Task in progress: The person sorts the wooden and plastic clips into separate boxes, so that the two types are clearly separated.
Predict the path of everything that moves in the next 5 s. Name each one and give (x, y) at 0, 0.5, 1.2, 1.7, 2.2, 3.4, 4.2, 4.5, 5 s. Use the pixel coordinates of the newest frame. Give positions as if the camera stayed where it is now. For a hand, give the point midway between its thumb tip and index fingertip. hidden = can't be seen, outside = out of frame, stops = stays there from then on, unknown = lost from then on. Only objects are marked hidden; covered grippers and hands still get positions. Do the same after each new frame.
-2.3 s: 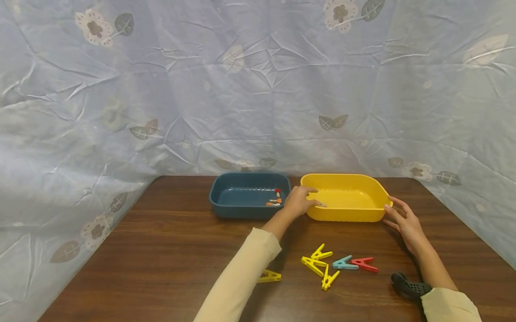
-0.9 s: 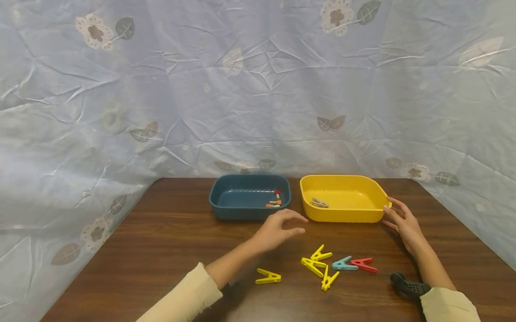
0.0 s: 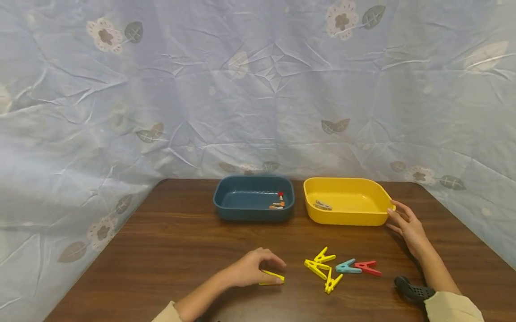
yellow plastic clip: (273, 278) (273, 277) (276, 273) (279, 272) (286, 267) (311, 230) (319, 213) (321, 207) (323, 200)
left hand: (282, 272) (267, 277) (271, 272) (274, 269) (281, 263) (306, 230) (315, 214) (317, 208) (320, 199)

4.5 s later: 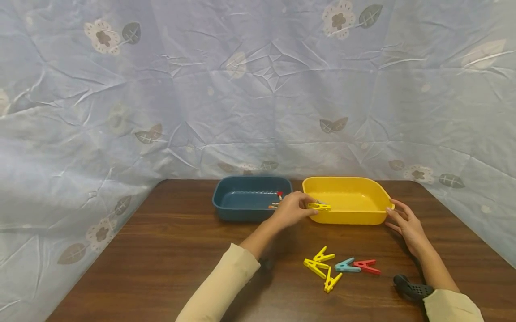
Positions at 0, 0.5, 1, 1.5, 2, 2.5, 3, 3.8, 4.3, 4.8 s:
yellow plastic clip: (320, 207) (322, 199) (328, 198) (325, 200) (325, 200) hidden hidden hidden hidden hidden
left hand: (316, 207) (319, 199) (325, 198) (323, 200) (323, 200) (323, 198) (323, 198) (321, 204) (321, 234) (307, 244)

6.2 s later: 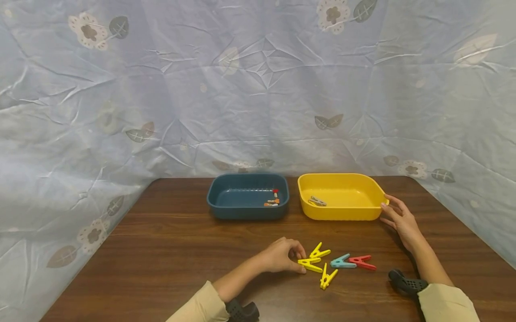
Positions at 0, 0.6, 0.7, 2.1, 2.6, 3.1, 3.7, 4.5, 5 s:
yellow plastic clip: (310, 264) (310, 261) (311, 261) (313, 230) (315, 221) (317, 209) (317, 198) (322, 197) (322, 197)
left hand: (303, 264) (304, 260) (304, 259) (307, 230) (309, 220) (312, 209) (312, 198) (317, 197) (317, 197)

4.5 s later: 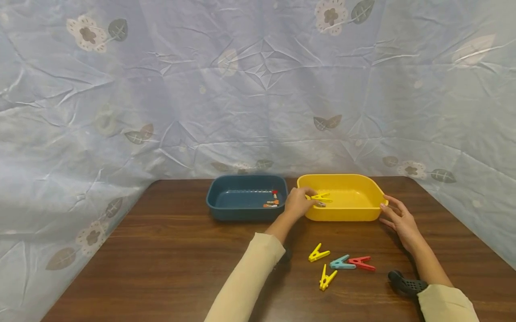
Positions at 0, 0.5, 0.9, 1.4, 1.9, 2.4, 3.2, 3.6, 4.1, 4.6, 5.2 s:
left hand: (316, 198) (316, 198) (316, 198) (316, 197) (317, 197) (317, 199) (319, 241) (317, 251) (313, 254) (312, 254) (313, 250)

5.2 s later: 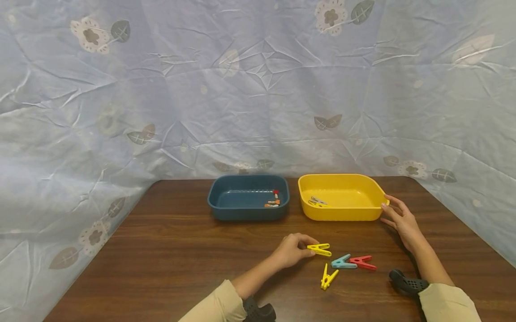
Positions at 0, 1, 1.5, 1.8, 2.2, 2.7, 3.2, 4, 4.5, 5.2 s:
yellow plastic clip: (318, 249) (321, 238) (324, 226) (323, 220) (325, 211) (326, 201) stops
left hand: (315, 248) (317, 237) (320, 225) (320, 220) (322, 210) (323, 200) stops

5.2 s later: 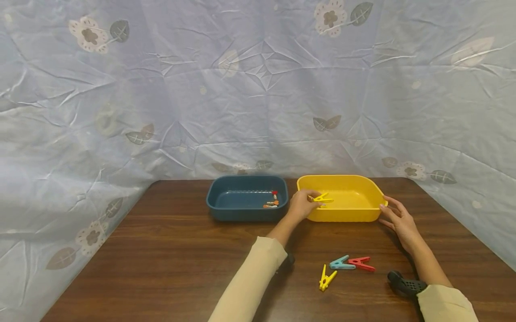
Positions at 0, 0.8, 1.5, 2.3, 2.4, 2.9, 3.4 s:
left hand: (320, 198) (320, 194) (333, 235) (327, 270) (328, 272) (325, 269) (321, 270)

